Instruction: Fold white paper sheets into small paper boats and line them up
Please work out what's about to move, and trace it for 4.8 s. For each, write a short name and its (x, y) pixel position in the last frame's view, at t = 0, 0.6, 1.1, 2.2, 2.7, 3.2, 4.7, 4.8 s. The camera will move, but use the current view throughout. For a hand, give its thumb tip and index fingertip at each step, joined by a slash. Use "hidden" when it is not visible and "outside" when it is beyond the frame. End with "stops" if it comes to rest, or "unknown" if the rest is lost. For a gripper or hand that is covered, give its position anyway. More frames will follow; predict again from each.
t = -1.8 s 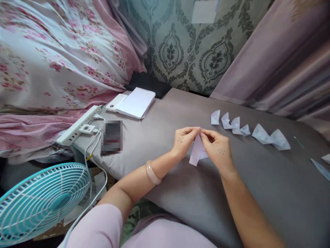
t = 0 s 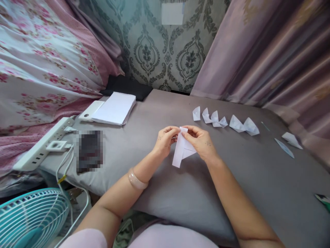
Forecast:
white folded paper sheet: (183, 147) (179, 149) (177, 147) (179, 149) (181, 149) (178, 151) (192, 147) (190, 145)
left hand: (181, 131)/(179, 132) (180, 129)/(178, 131) (179, 128)/(180, 128) (184, 130)/(182, 131) (184, 130)/(181, 131) (179, 132)/(177, 131) (191, 136)/(189, 135) (188, 132)/(187, 133)
right hand: (182, 132)/(181, 128) (182, 133)/(178, 128) (185, 139)/(176, 126) (180, 133)/(179, 134) (180, 133)/(180, 134) (190, 149)/(174, 142) (189, 147)/(190, 148) (192, 143)/(196, 137)

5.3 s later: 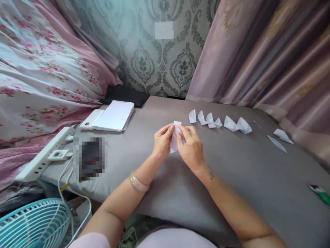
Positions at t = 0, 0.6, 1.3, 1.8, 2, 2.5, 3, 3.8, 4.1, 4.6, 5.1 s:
white folded paper sheet: (176, 138) (175, 137) (177, 140) (178, 144) stops
right hand: (179, 134)/(177, 127) (180, 133)/(177, 125) (181, 131)/(177, 127) (182, 130)/(178, 128) (182, 131)/(178, 130) (178, 133)/(176, 140) (176, 131)/(175, 130) stops

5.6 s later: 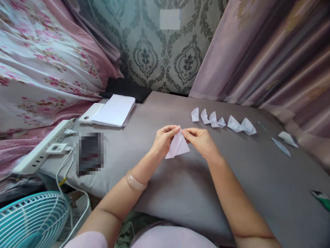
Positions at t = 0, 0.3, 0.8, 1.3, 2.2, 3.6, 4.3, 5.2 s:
white folded paper sheet: (178, 145) (179, 146) (180, 146) (181, 146) (190, 141) (175, 129) (177, 131) (180, 132)
left hand: (181, 128)/(178, 129) (183, 128)/(180, 131) (182, 128)/(179, 131) (179, 125)/(179, 129) (185, 131)/(186, 131) (172, 133)/(174, 133) (176, 130)/(174, 122) (181, 131)/(177, 120)
right hand: (182, 131)/(179, 132) (182, 132)/(181, 134) (180, 131)/(179, 133) (181, 130)/(181, 133) (192, 124)/(190, 128) (176, 133)/(183, 129) (186, 134)/(179, 121) (187, 127)/(182, 127)

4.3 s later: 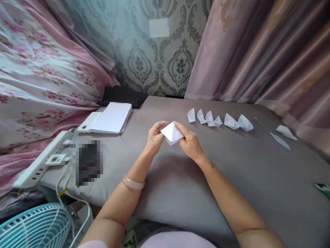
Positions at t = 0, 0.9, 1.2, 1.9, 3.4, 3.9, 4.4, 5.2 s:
white folded paper sheet: (173, 133) (176, 134) (178, 134) (180, 145) stops
left hand: (171, 132)/(169, 124) (175, 132)/(172, 122) (176, 132)/(174, 124) (179, 141)/(177, 144) (170, 152)/(178, 153) (172, 154)/(178, 155) (171, 157)/(177, 160) (174, 147)/(175, 150)
right hand: (182, 135)/(174, 123) (182, 129)/(177, 128) (179, 132)/(177, 134) (179, 135)/(178, 136) (190, 158)/(180, 150) (189, 159)/(180, 152) (188, 162)/(179, 154) (188, 149)/(184, 147)

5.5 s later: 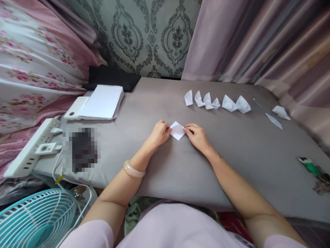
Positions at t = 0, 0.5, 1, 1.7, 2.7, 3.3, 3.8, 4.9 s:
left hand: (170, 129)/(170, 132) (170, 128)/(168, 131) (169, 128)/(167, 131) (169, 128)/(166, 131) (168, 129)/(176, 128) (161, 121)/(164, 123) (168, 130)/(166, 131) (171, 129)/(167, 131)
right hand: (185, 129)/(182, 131) (183, 126)/(185, 130) (183, 127)/(185, 131) (182, 127)/(185, 131) (186, 125)/(184, 126) (177, 134)/(173, 130) (178, 134)/(174, 129) (176, 129)/(175, 128)

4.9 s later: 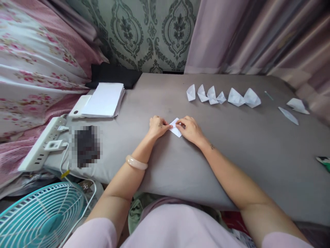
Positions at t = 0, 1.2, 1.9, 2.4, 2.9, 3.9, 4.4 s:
white folded paper sheet: (176, 127) (175, 132) (182, 118) (182, 120) (180, 126) stops
left hand: (172, 126)/(168, 128) (179, 120)/(176, 126) (180, 120)/(171, 114) (177, 121)/(179, 122) (173, 131)/(177, 132) (170, 127)/(168, 128) (170, 128)/(168, 129)
right hand: (177, 126)/(176, 125) (178, 130)/(177, 128) (183, 120)/(184, 119) (186, 121)/(184, 118) (186, 132)/(182, 132) (184, 126)/(188, 130) (184, 126)/(188, 130)

